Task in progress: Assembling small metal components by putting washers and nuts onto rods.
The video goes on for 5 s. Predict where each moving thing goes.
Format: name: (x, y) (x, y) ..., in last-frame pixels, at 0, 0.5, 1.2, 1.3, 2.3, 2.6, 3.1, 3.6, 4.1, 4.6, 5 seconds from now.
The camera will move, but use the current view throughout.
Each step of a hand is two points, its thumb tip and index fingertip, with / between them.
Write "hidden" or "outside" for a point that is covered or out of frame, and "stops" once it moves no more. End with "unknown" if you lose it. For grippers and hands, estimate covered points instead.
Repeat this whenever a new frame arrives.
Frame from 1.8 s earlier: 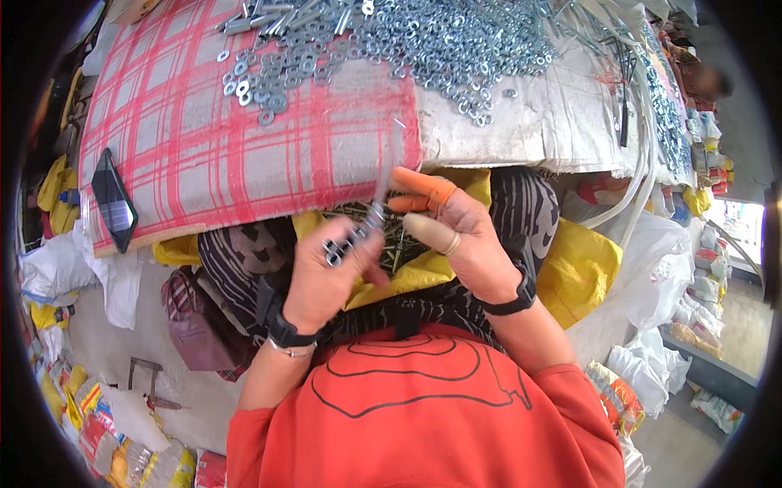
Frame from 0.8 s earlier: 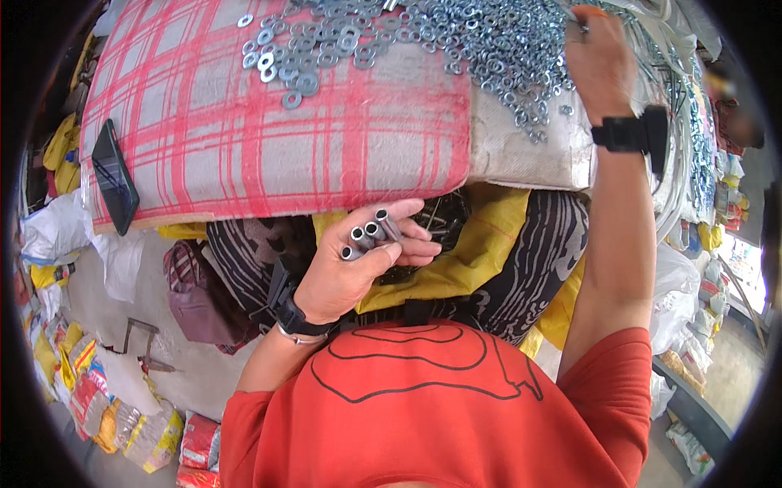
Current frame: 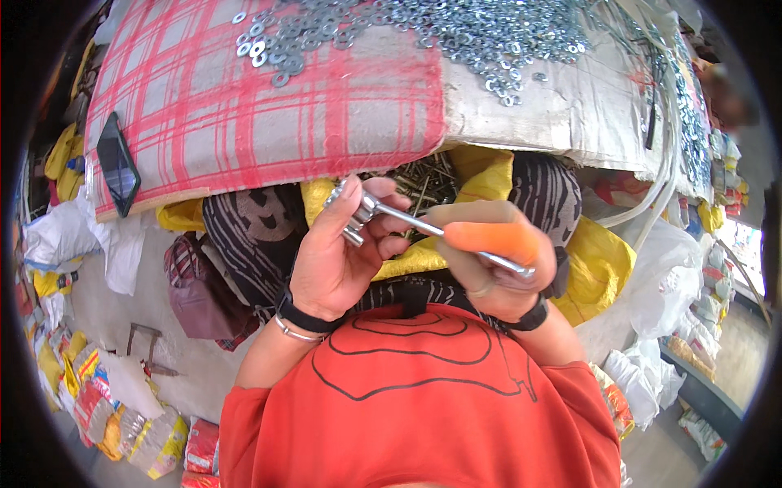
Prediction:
bunch of short metal sleeves: (348, 210) (383, 236) (354, 214) (354, 211) (361, 216) (361, 228) (385, 228) (390, 230) (367, 229) (362, 236) (381, 245)
long steel bolt: (442, 233) (376, 161) (364, 160) (364, 158) (380, 174) (381, 185) (426, 189) (428, 188) (396, 186) (416, 193) (441, 191)
flat steel washer: hidden hidden hidden hidden hidden hidden (403, 204) (413, 211) (385, 209) (397, 219) (413, 226)
left hand: (340, 181)/(381, 185) (408, 227)/(436, 220) (383, 206)/(391, 181) (380, 204)/(393, 186) (385, 215)/(394, 198) (388, 223)/(395, 207) (397, 222)/(404, 202) (411, 231)/(421, 212) (392, 224)/(399, 211) (397, 239)/(399, 221) (416, 246)/(409, 242)
right hand: (436, 249)/(445, 236) (410, 202)/(424, 139) (498, 109)/(504, 97) (464, 90)/(466, 73) (410, 143)/(411, 122) (432, 168)/(432, 148) (472, 175)/(469, 162) (489, 129)/(481, 99) (446, 152)/(442, 129) (453, 208)/(448, 163) (420, 219)/(411, 210)

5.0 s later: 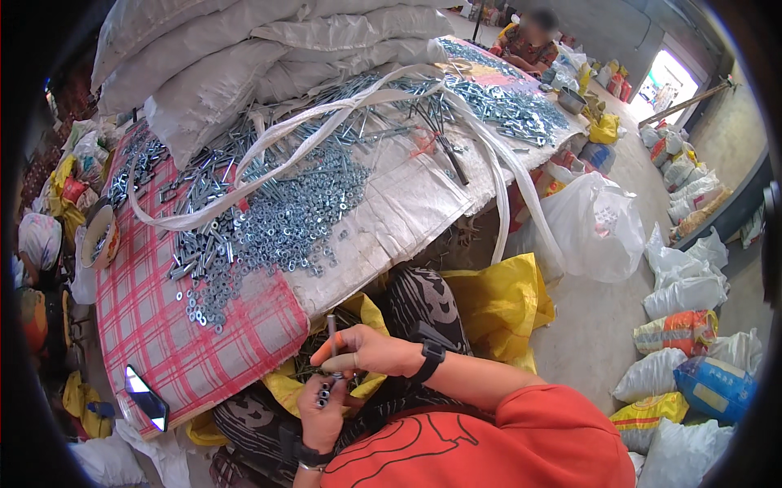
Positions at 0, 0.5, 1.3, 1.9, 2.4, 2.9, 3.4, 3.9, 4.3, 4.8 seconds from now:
bunch of short metal sleeves: (324, 395) (307, 389) (317, 389) (324, 385) (327, 383) (325, 385) (294, 386) (286, 392) (268, 399) (318, 388)
long steel bolt: (334, 345) (308, 361) hidden hidden hidden hidden hidden hidden hidden hidden
long steel bolt: hidden hidden hidden hidden hidden hidden (319, 266) (302, 371) (311, 373) (288, 367)
bunch of long steel bolts: hidden hidden hidden (264, 180) (281, 174) (303, 202) (301, 208) stops
left hand: (345, 385)/(342, 385) (318, 374)/(319, 380) (325, 381)/(323, 375) (334, 376)/(342, 378) (335, 373)/(338, 372) (337, 379)/(344, 378) (308, 382)/(305, 356) (293, 385)/(279, 362) (280, 384)/(277, 361) (328, 374)/(338, 370)
right hand: (325, 368)/(322, 366) (318, 341)/(300, 331) (315, 215)/(311, 206) (273, 183)/(282, 177) (291, 180)/(295, 170) (335, 206)/(332, 198) (326, 267)/(316, 258) (328, 367)/(299, 359) (342, 369)/(326, 363) (306, 367)/(290, 339)

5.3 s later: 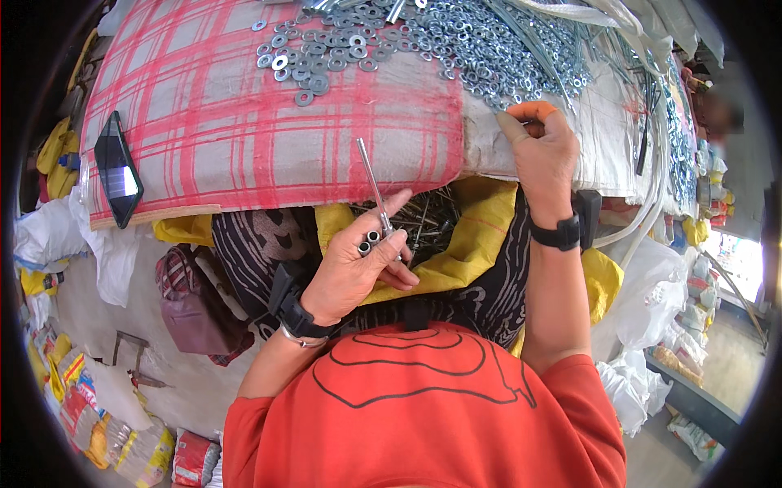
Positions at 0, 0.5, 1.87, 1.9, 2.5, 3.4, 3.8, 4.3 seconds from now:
bunch of short metal sleeves: (369, 243) (368, 235) (395, 251) (397, 251) (370, 246) (372, 252) (369, 261) (404, 277)
long steel bolt: (375, 190) (370, 186) (434, 209) (436, 213) (386, 213) (395, 220) (414, 237) (451, 233)
flat steel washer: hidden hidden (420, 223) (412, 230) (382, 230) (384, 237) (396, 256) (404, 250)
small steel nut: hidden hidden hidden hidden hidden (442, 208) (469, 228) (454, 228)
left hand: (399, 237)/(400, 199) (394, 230)/(403, 208) (404, 245)/(415, 216) (405, 244)/(415, 216) (390, 244)/(399, 225) (389, 248)/(397, 230) (393, 267)/(394, 263) (427, 277)/(425, 272)
right hand: (500, 118)/(509, 113) (417, 90)/(416, 85) (467, 211)/(468, 187) (468, 212)/(471, 187) (481, 114)/(486, 103) (447, 216)/(440, 196) (475, 235)/(462, 214) (407, 239)/(406, 206)

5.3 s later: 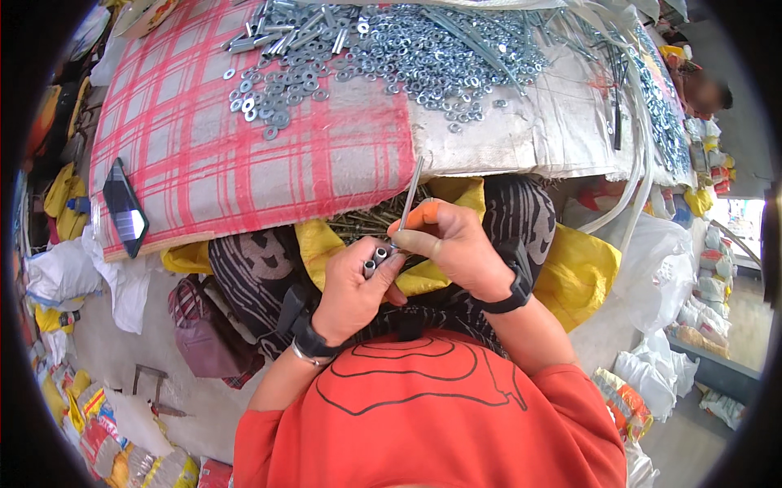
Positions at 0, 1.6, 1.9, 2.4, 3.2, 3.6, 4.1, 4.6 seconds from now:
bunch of short metal sleeves: (375, 260) (349, 241) (359, 261) (390, 271) (348, 251) (347, 250) (357, 251) (373, 260)
long steel bolt: hidden (397, 240) (402, 251) (362, 244) (375, 194) (358, 190) (381, 195) (409, 212)
flat steel washer: hidden hidden hidden hidden (335, 91) (340, 91) (379, 145) (421, 182)
left hand: (401, 259)/(392, 263) (359, 241)/(364, 211) (369, 252)/(380, 218) (414, 261)/(430, 255) (371, 236)/(386, 235) (369, 235)/(378, 213) (380, 238)/(391, 225) (397, 245)/(405, 228)
right hand: (396, 238)/(394, 231) (428, 252)/(406, 220) (425, 261)/(411, 240) (415, 220)/(400, 191) (463, 128)/(472, 123) (347, 98)/(341, 84) (384, 152)/(377, 136) (441, 188)/(438, 167)

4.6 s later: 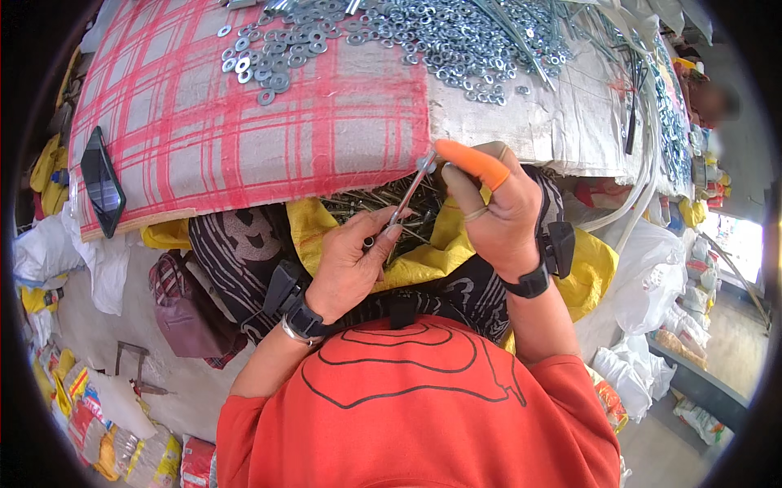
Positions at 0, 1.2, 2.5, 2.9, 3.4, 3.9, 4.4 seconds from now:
bunch of short metal sleeves: (368, 244) (357, 234) (357, 263) (350, 264) (357, 259) (394, 266) (354, 238)
long steel bolt: (409, 194) (389, 191) (402, 224) (403, 233) (410, 210) (447, 223) (396, 185)
flat steel washer: (426, 163) (377, 214) (378, 239) (377, 245) (379, 235) (378, 223) (376, 212)
small steel nut: hidden hidden (453, 208) (454, 228) (400, 238) (431, 245) (380, 209)
left hand: (394, 229)/(403, 211) (378, 225)/(386, 209) (386, 260)/(394, 245) (381, 264)/(384, 252) (396, 260)/(388, 262) (394, 241)/(384, 241) (371, 227)/(364, 223)
right hand: (451, 173)/(450, 151) (562, 93)/(552, 71) (454, 223)/(449, 197) (453, 238)/(446, 212) (404, 234)/(400, 221) (463, 203)/(390, 179) (471, 166)/(469, 132)

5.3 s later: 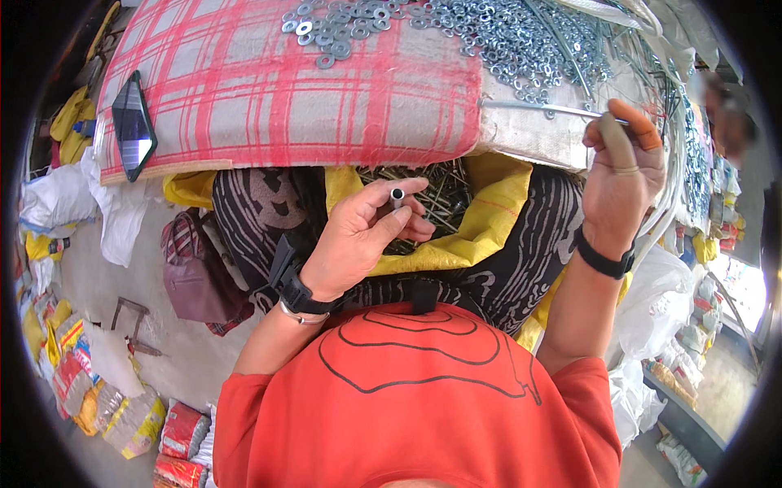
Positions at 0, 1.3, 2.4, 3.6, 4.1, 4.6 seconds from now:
long steel bolt: (550, 109) (409, 159) (406, 158) (430, 182) (403, 181) (423, 203)
flat steel washer: hidden hidden (429, 66) (414, 197) (395, 199) (404, 213)
left hand: (407, 211)/(423, 183) (429, 217)/(447, 213) (410, 200)/(422, 188) (417, 208)/(426, 193) (398, 209)/(406, 197) (400, 221)/(409, 206)
right hand: (605, 118)/(613, 102) (512, 142)/(526, 118) (442, 74)/(441, 61) (613, 110)/(610, 81) (588, 121)/(590, 107) (477, 206)/(475, 183)

